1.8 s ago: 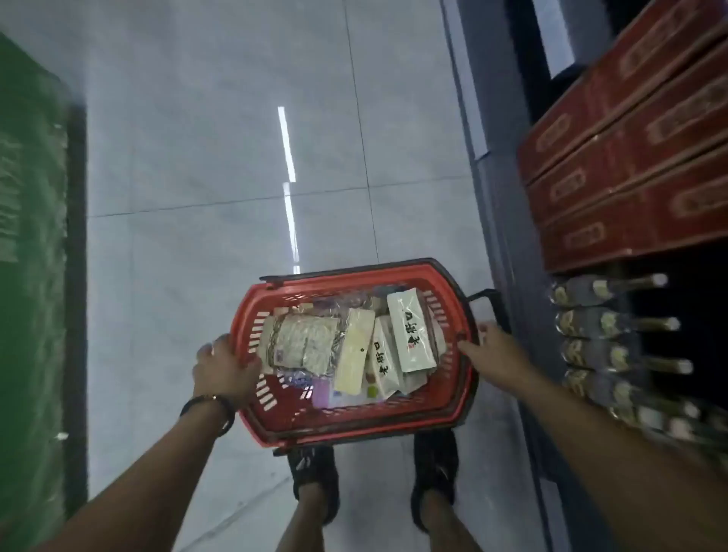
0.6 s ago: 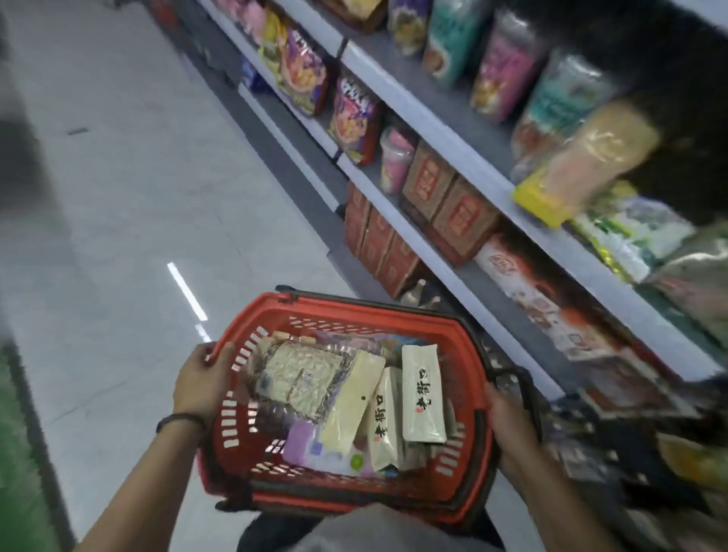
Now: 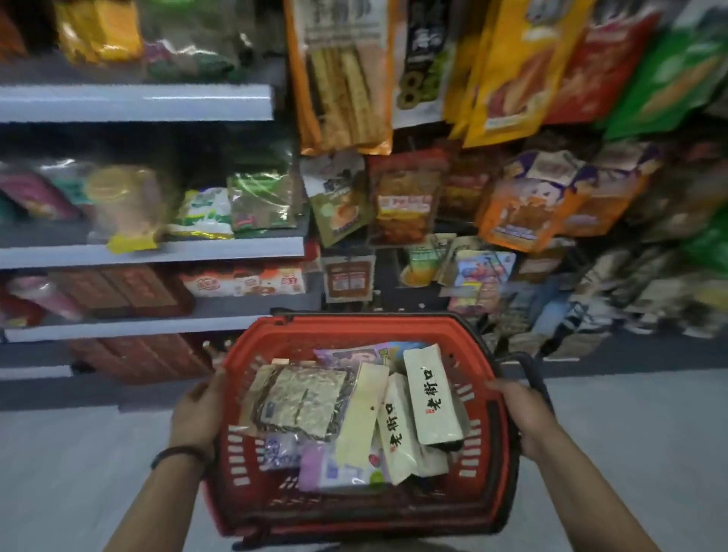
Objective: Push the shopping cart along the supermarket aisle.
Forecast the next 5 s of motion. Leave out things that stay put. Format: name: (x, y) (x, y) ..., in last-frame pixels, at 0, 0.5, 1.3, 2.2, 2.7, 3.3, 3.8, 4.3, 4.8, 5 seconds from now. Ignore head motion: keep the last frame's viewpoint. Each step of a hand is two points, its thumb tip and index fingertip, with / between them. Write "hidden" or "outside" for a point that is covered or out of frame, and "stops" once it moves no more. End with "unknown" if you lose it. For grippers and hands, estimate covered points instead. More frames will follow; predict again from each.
red shopping basket: (358, 427) (678, 459) outside outside outside outside outside outside outside outside
white snack bag with black lettering: (432, 395) outside outside outside outside outside outside outside outside outside
white snack bag with black lettering: (400, 430) (701, 490) outside outside outside outside outside outside outside outside
clear sunflower seed bag with cream trim: (316, 403) (570, 402) outside outside outside outside outside outside outside outside
left hand: (225, 372)/(227, 390) (521, 330)/(508, 342) outside outside outside outside outside outside outside outside
right hand: (482, 391)/(473, 395) outside outside outside outside outside outside outside outside outside

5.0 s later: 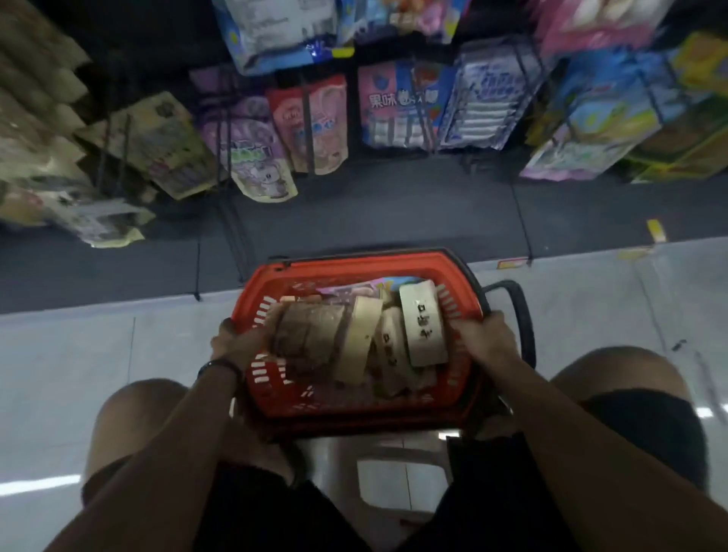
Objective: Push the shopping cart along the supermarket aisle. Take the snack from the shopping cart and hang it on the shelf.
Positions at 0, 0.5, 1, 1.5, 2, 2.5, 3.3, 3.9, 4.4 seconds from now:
red shopping basket: (359, 344) (377, 354) stops
white snack bag with black lettering: (423, 323) (422, 322) (416, 313) (416, 311) (390, 310) (394, 267) (415, 116) outside outside
white snack bag with black lettering: (394, 351) (408, 367) (408, 367) (408, 367) (408, 367) (408, 367) hidden hidden hidden
left hand: (274, 315)/(247, 325) (376, 381)/(372, 369) (435, 337)/(424, 331) (449, 307)/(401, 302) (417, 317)/(399, 325) (364, 332)/(341, 292) outside unknown
right hand: (452, 321)/(480, 324) (424, 380)/(425, 371) (447, 342)/(450, 331) (446, 331)/(441, 330) (416, 365)/(405, 355) (475, 302)/(452, 304) unknown

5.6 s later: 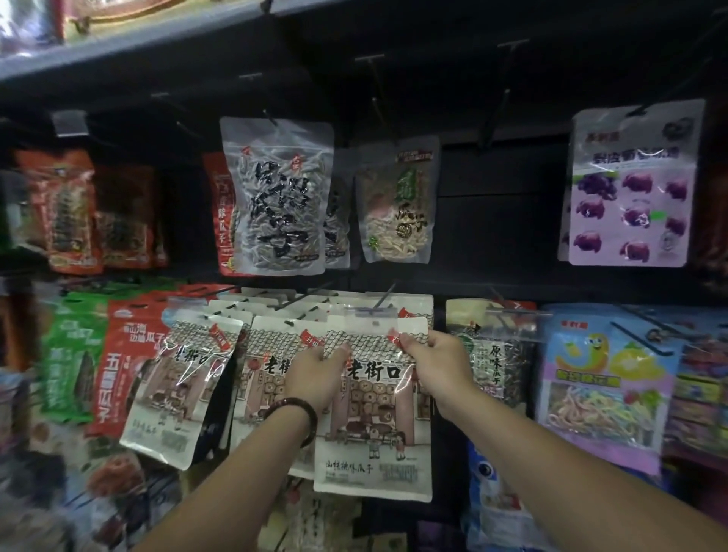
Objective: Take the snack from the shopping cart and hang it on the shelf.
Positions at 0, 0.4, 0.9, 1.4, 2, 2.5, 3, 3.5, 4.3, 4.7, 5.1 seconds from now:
white snack bag with black lettering: (373, 404) (385, 393) (385, 385) (374, 372) stops
left hand: (343, 336)/(321, 341) (398, 375)/(372, 336) (401, 410)/(373, 354) (486, 544)/(471, 521) outside outside outside outside outside outside outside
right hand: (403, 333)/(404, 350) (408, 325)/(413, 339) (411, 344)/(415, 349) (490, 536)/(490, 494) outside outside outside outside outside outside outside

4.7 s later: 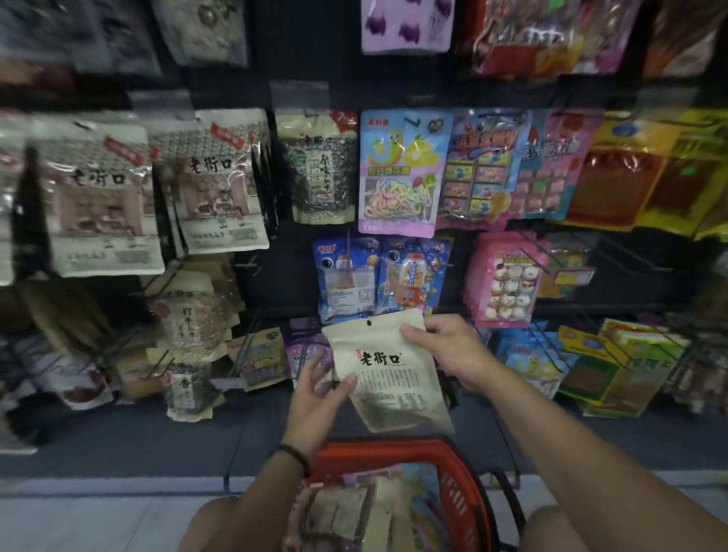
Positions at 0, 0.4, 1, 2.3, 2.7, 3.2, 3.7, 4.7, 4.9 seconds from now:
white snack bag with black lettering: (387, 371) (385, 355) (361, 307) (211, 220) (206, 207) (211, 209) (202, 204) stops
clear sunflower seed bag with cream trim: (344, 514) (344, 514) hidden hidden hidden hidden hidden (353, 499) (349, 502)
left hand: (356, 374)/(330, 351) (335, 300)/(334, 304) (349, 272)/(350, 243) (149, 143)/(146, 150) (144, 134)/(145, 148) (154, 135)/(145, 144) (253, 278)/(252, 272) (363, 527)/(358, 534) (356, 539)/(358, 539)
right hand: (404, 327)/(398, 335) (408, 300)/(411, 312) (332, 224)/(348, 253) (207, 131)/(227, 152) (207, 122)/(207, 136) (217, 128)/(231, 147) (282, 265)/(287, 249) (369, 521)/(381, 537) (363, 520)/(371, 535)

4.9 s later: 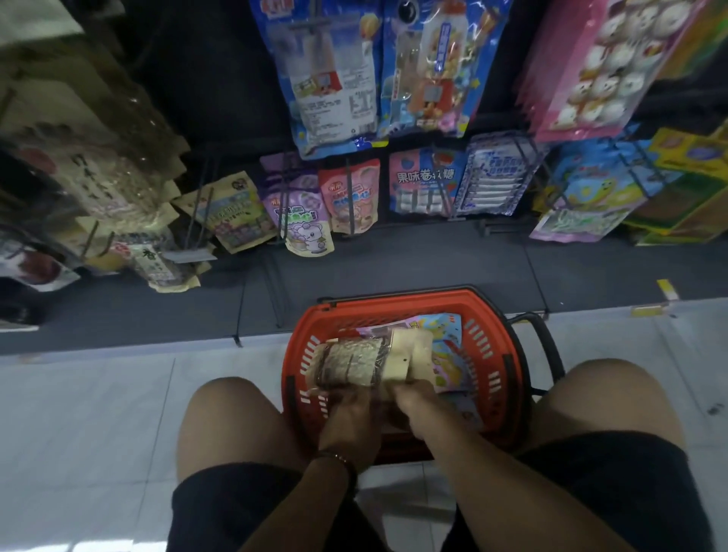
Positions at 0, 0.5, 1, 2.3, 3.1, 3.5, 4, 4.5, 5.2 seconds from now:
clear sunflower seed bag with cream trim: (364, 363) (390, 320) (390, 247) (282, 3) outside outside outside outside outside
left hand: (374, 409)/(375, 403) (355, 366)/(352, 366) (336, 208)/(357, 204) outside unknown
right hand: (379, 383)/(389, 394) (419, 324)/(410, 318) (467, 140)/(442, 144) unknown

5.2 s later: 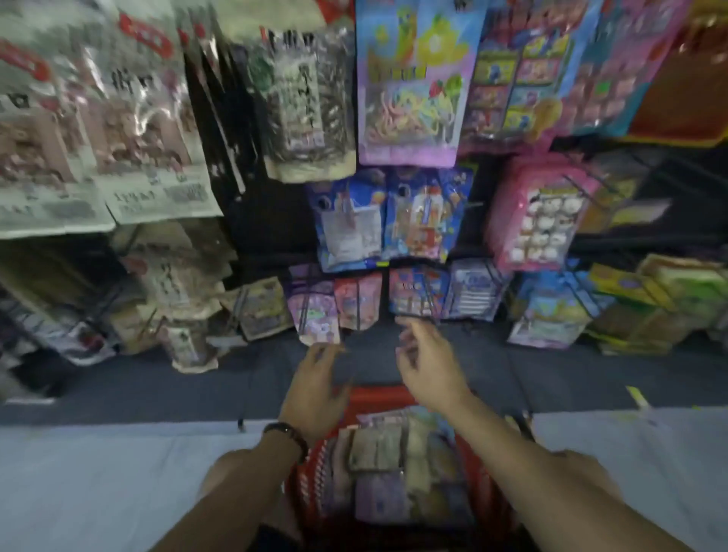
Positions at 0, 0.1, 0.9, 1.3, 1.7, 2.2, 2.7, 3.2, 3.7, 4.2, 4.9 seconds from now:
clear sunflower seed bag with cream trim: (387, 448) (387, 448) (384, 447) (394, 437) (407, 426) (405, 379) (420, 307) (384, 303) (357, 253) (288, 132) (266, 65)
left hand: (347, 380)/(351, 353) (354, 427)/(357, 403) (365, 483)/(368, 481) (365, 485)/(368, 480) (384, 466)/(373, 433) (398, 385)/(379, 347) (441, 360)/(359, 267) (404, 311)/(389, 272) (346, 266)/(266, 163) (309, 187)/(246, 26) (288, 131)/outside
right hand: (401, 350)/(396, 323) (406, 397)/(401, 386) (410, 463)/(415, 461) (408, 456)/(409, 450) (436, 424)/(438, 432) (438, 319)/(433, 312) (408, 287)/(435, 292) (369, 296)/(367, 270) (384, 274)/(391, 140) (311, 174)/(329, 11) (289, 121)/outside

